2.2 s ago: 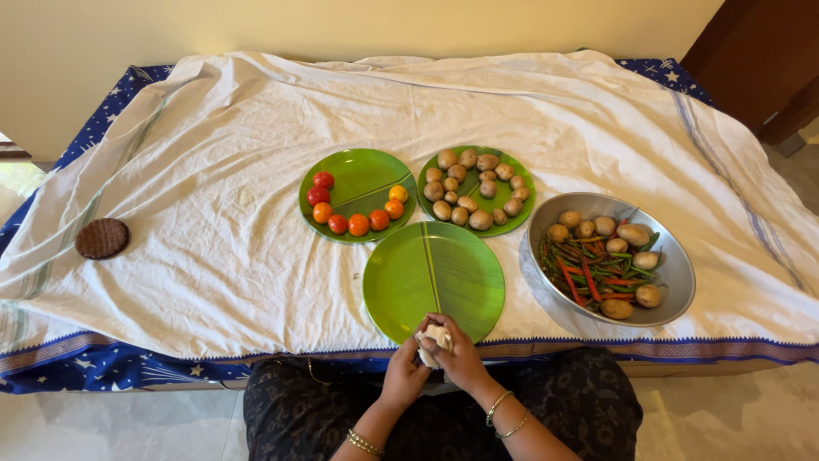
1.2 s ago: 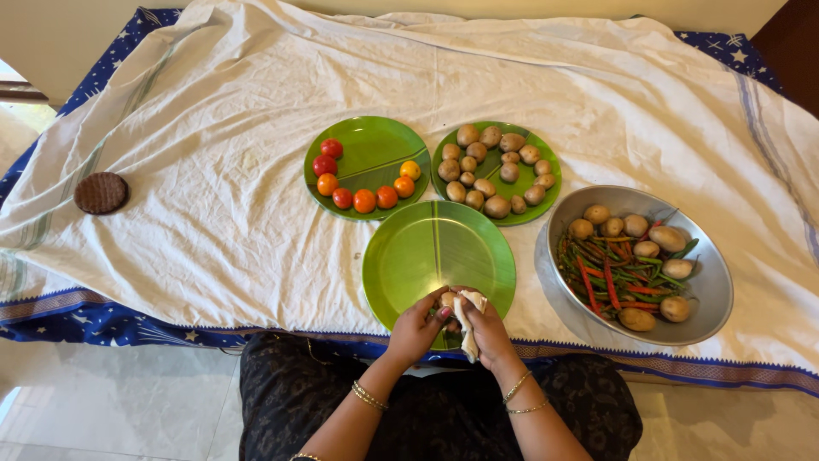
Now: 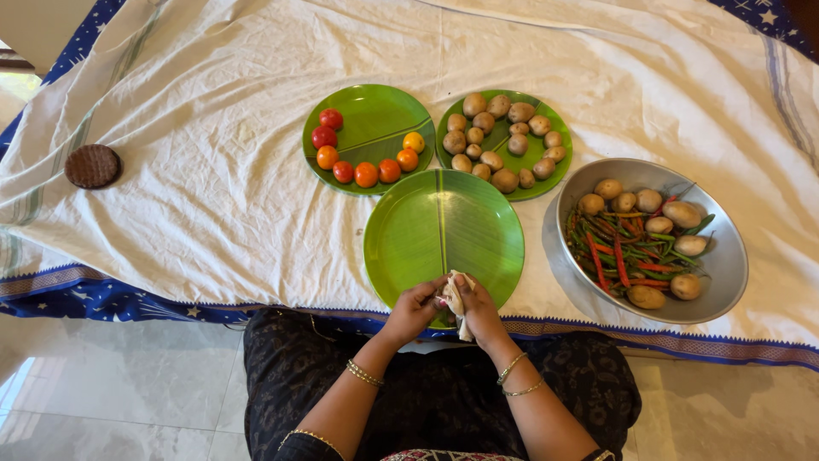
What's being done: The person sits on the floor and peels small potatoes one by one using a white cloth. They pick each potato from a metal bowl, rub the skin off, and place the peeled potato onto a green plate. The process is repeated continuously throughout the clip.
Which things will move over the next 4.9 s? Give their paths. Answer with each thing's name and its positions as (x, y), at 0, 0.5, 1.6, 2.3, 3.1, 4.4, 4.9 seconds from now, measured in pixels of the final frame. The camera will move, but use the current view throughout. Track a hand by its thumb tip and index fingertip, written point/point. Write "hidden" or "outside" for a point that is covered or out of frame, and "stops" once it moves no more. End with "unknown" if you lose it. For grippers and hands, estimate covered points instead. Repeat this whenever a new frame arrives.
right hand: (463, 275)/(445, 283) (467, 272)/(452, 274) (462, 273)/(446, 283) (449, 286)/(446, 285) (459, 277)/(450, 272) (469, 270)/(455, 270) (460, 275)/(444, 265)

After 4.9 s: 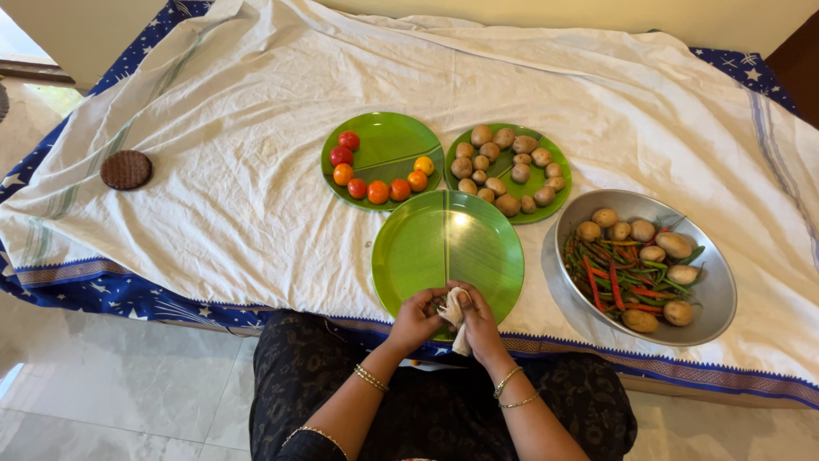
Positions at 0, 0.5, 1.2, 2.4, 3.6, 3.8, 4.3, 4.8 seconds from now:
left hand: (445, 316)/(448, 291) (451, 323)/(456, 306) (457, 326)/(453, 297) (458, 324)/(455, 296) (458, 325)/(450, 297) (459, 326)/(452, 300) (459, 332)/(454, 306) (442, 297)/(445, 287)
right hand: (463, 293)/(449, 284) (476, 288)/(466, 286) (464, 291)/(455, 294) (465, 289)/(455, 294) (455, 294)/(451, 292) (457, 294)/(452, 296) (471, 289)/(458, 296) (478, 291)/(453, 283)

